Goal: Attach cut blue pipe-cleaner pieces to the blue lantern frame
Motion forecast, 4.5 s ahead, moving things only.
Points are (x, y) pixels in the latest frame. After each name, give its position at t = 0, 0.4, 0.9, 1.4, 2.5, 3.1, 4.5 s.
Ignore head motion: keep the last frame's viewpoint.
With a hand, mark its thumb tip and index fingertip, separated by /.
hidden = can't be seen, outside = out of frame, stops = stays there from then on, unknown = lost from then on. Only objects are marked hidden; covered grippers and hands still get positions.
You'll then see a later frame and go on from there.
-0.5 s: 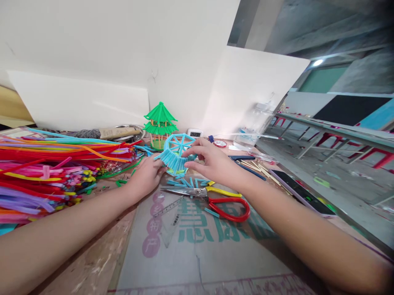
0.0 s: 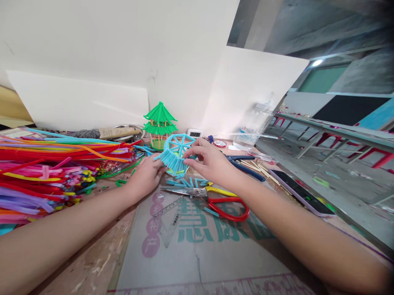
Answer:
right hand: (184, 160)/(183, 159) (194, 141)/(194, 141) (195, 155)/(191, 162) (195, 155)/(197, 152) (197, 153)/(196, 156) (186, 169)/(182, 151) (183, 171)/(185, 153)

